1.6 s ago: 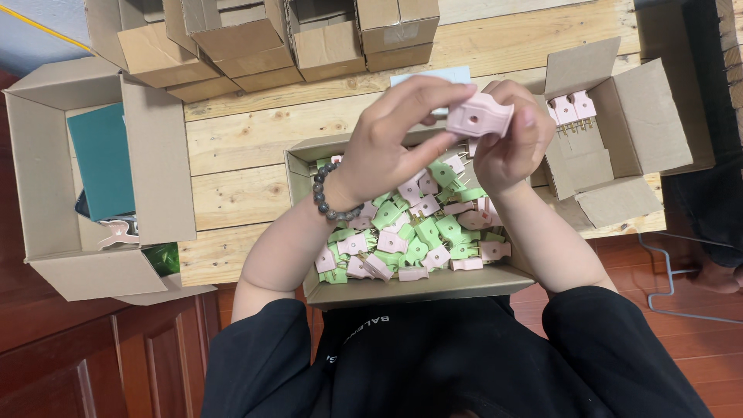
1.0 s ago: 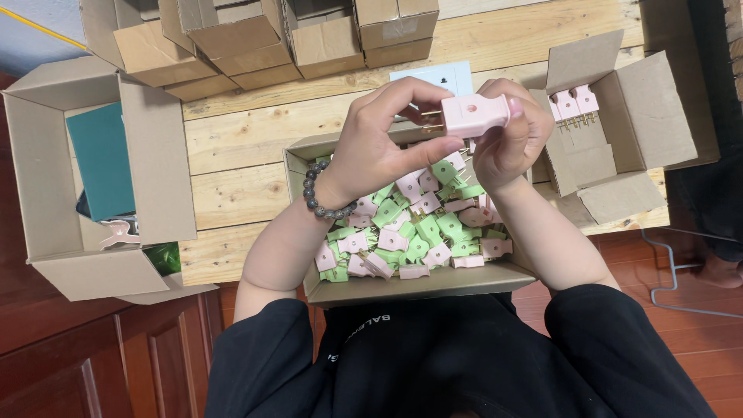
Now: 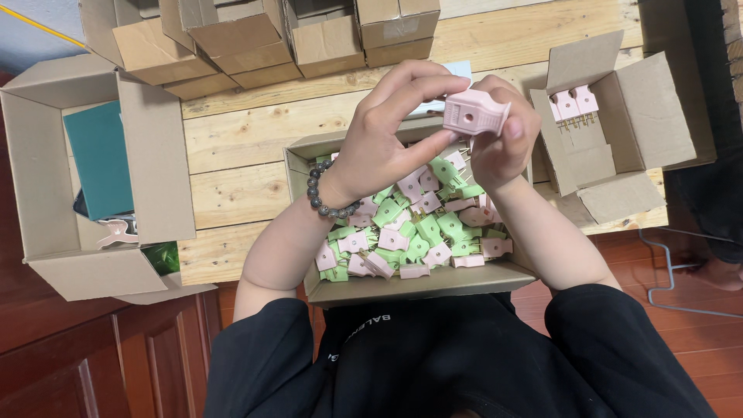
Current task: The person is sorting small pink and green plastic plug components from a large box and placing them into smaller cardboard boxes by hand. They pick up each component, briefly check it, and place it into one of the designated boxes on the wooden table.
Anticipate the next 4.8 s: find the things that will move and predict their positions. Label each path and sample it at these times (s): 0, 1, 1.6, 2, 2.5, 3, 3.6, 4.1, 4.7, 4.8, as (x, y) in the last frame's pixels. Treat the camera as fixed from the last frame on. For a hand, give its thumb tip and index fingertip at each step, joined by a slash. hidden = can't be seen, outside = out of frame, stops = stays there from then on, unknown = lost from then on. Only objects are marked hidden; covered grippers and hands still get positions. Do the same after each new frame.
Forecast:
pink plastic plug: (475, 115) (461, 126) (446, 104) (453, 110) (452, 128) (441, 95) hidden hidden hidden (428, 53)
left hand: (459, 132)/(464, 87) (461, 144)/(458, 111) (462, 133)/(452, 86) (464, 138)/(452, 84) (460, 142)/(453, 101) (451, 117)/(434, 88) (419, 65)/(415, 64) (411, 65)/(417, 69) (426, 79)/(424, 63) (423, 64)/(432, 47)
right hand: (513, 118)/(473, 127) (477, 110)/(455, 128) (466, 101)/(459, 123) (485, 125)/(481, 87) (462, 130)/(447, 95) (459, 104)/(459, 78) (469, 145)/(454, 102) (468, 140)/(458, 107) (464, 141)/(461, 106) (462, 141)/(459, 101)

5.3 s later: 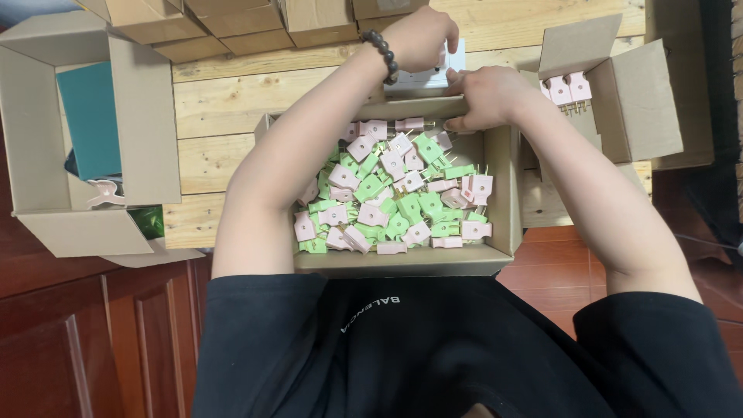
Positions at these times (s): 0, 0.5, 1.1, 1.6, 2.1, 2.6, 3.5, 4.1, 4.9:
pink plastic plug: (445, 49) (445, 52) (446, 55) (462, 43) (443, 120) (407, 97) (425, 137) (429, 133) (415, 130)
left hand: (440, 51)/(451, 53) (447, 61)/(451, 53) (436, 60)/(441, 45) (465, 65)/(462, 36) (445, 122)/(459, 108) (408, 120)/(396, 71) (414, 133)/(427, 106) (412, 156)/(411, 120) (399, 148)/(410, 116)
right hand: (449, 127)/(451, 92) (449, 130)/(450, 97) (454, 130)/(453, 95) (452, 123)/(452, 90) (452, 115)/(461, 108) (419, 106)/(408, 66) (421, 161)/(451, 120) (452, 155)/(456, 114) (421, 146)/(425, 98)

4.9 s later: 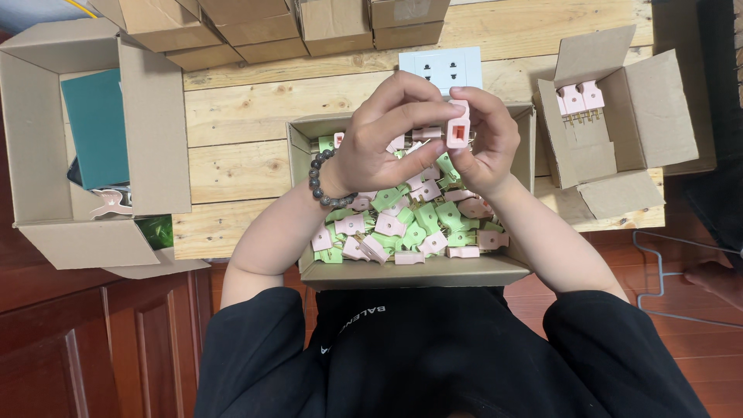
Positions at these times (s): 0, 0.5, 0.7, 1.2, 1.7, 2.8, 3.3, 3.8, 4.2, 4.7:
pink plastic plug: (457, 124) (451, 91) (473, 96) (621, 69) (617, 136) (584, 162) stops
pink plastic plug: (500, 194) (500, 194) (500, 194) (500, 194) (500, 194) (500, 194) hidden hidden hidden (456, 55)
left hand: (443, 141)/(456, 109) (443, 108)/(446, 75) (458, 106)/(462, 78) (438, 86)/(431, 92) (440, 85)/(419, 104) (444, 85)/(421, 100) (445, 82)/(422, 94) unknown
right hand: (456, 142)/(459, 94) (449, 107)/(461, 75) (471, 112)/(488, 74) (608, 72)/(650, 52) (629, 145)/(619, 119) (565, 129)/(567, 111) (499, 193)/(465, 156) (461, 207)/(427, 159) (478, 198)/(453, 162) (450, 73)/(455, 46)

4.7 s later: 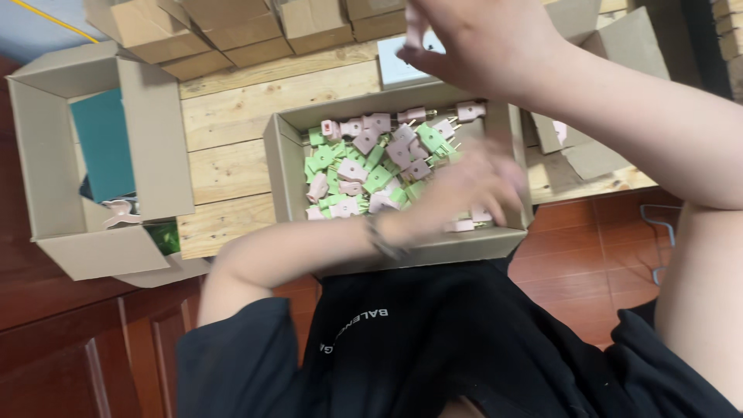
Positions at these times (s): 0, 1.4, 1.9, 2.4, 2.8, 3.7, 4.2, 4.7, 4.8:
pink plastic plug: (414, 31) (488, 93) (440, 103) (457, 93) (453, 92) (442, 81) (432, 89) (450, 88) (447, 94)
left hand: (511, 194)/(521, 185) (480, 74)/(491, 66) (443, 137)/(441, 72) (440, 113)/(437, 67) (436, 93)/(443, 49) (420, 90)/(420, 45) (435, 108)/(431, 63) (434, 112)/(422, 58) (431, 114)/(418, 57)
right hand: (415, 52)/(414, 24) (382, 381)/(355, 381) (464, 143)/(506, 82) (467, 120)/(493, 69) (456, 125)/(485, 85) (451, 110)/(480, 67) (442, 109)/(450, 61) (454, 113)/(454, 70) (458, 116)/(455, 72)

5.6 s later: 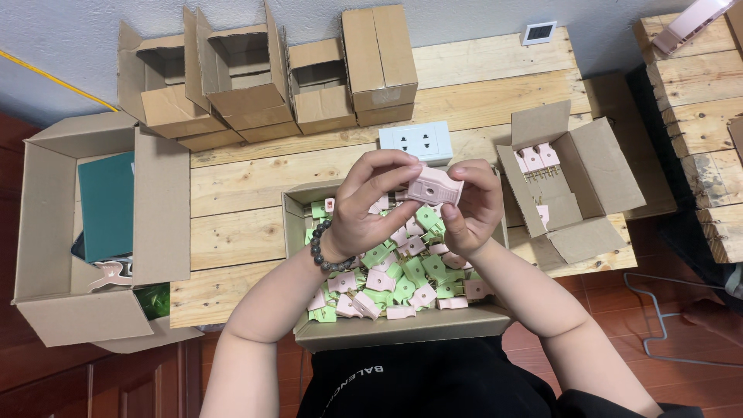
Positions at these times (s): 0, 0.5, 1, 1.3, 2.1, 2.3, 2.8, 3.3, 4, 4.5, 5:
pink plastic plug: (435, 187) (441, 189) (442, 190) (442, 184) (432, 189) (424, 189) (431, 180) (440, 176) (386, 127) (404, 130) hidden
left hand: (422, 199)/(419, 167) (429, 194)/(429, 164) (430, 210)/(422, 171) (433, 205)/(426, 167) (429, 214)/(418, 169) (430, 210)/(422, 175) (420, 194)/(411, 168) (420, 184)/(431, 173) (394, 140)/(389, 112) (414, 138)/(405, 121) (407, 134)/(405, 120)
right hand: (447, 204)/(456, 172) (440, 210)/(457, 179) (459, 202)/(456, 187) (460, 196)/(465, 174) (454, 195)/(447, 169) (433, 196)/(417, 172) (458, 193)/(439, 180) (458, 182)/(451, 162) (370, 216)/(368, 211) (429, 197)/(419, 151) (425, 179)/(428, 159)

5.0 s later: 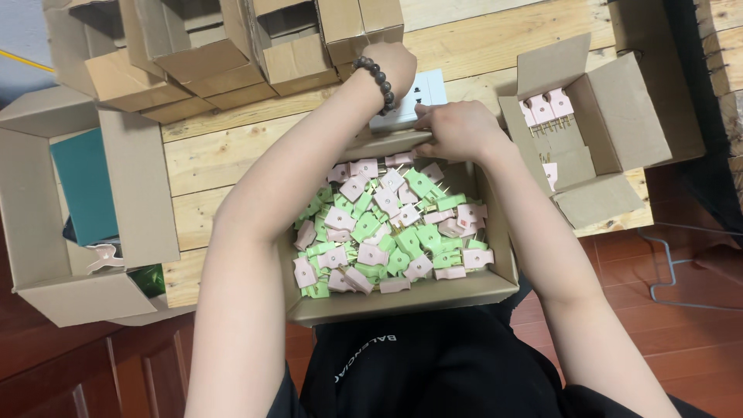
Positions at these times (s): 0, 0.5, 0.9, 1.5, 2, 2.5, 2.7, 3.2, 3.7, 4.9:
pink plastic plug: hidden hidden hidden (441, 78) (433, 84) (425, 89) (431, 71) (424, 146) (591, 140) (563, 187)
left hand: (397, 100)/(393, 83) (396, 92)/(397, 89) (398, 79)/(399, 87) (436, 72)/(445, 68) (418, 71)/(428, 79) (420, 100)/(419, 81) (434, 95)/(424, 73) (419, 139)/(418, 114) (425, 158)/(432, 139) (408, 149)/(414, 146)
right hand: (417, 155)/(421, 130) (413, 143)/(415, 134) (397, 159)/(429, 137) (399, 155)/(430, 141) (403, 154)/(427, 141) (400, 154)/(429, 139) (397, 157)/(427, 144) (427, 151)/(430, 119) (595, 134)/(604, 126) (448, 171)/(444, 164)

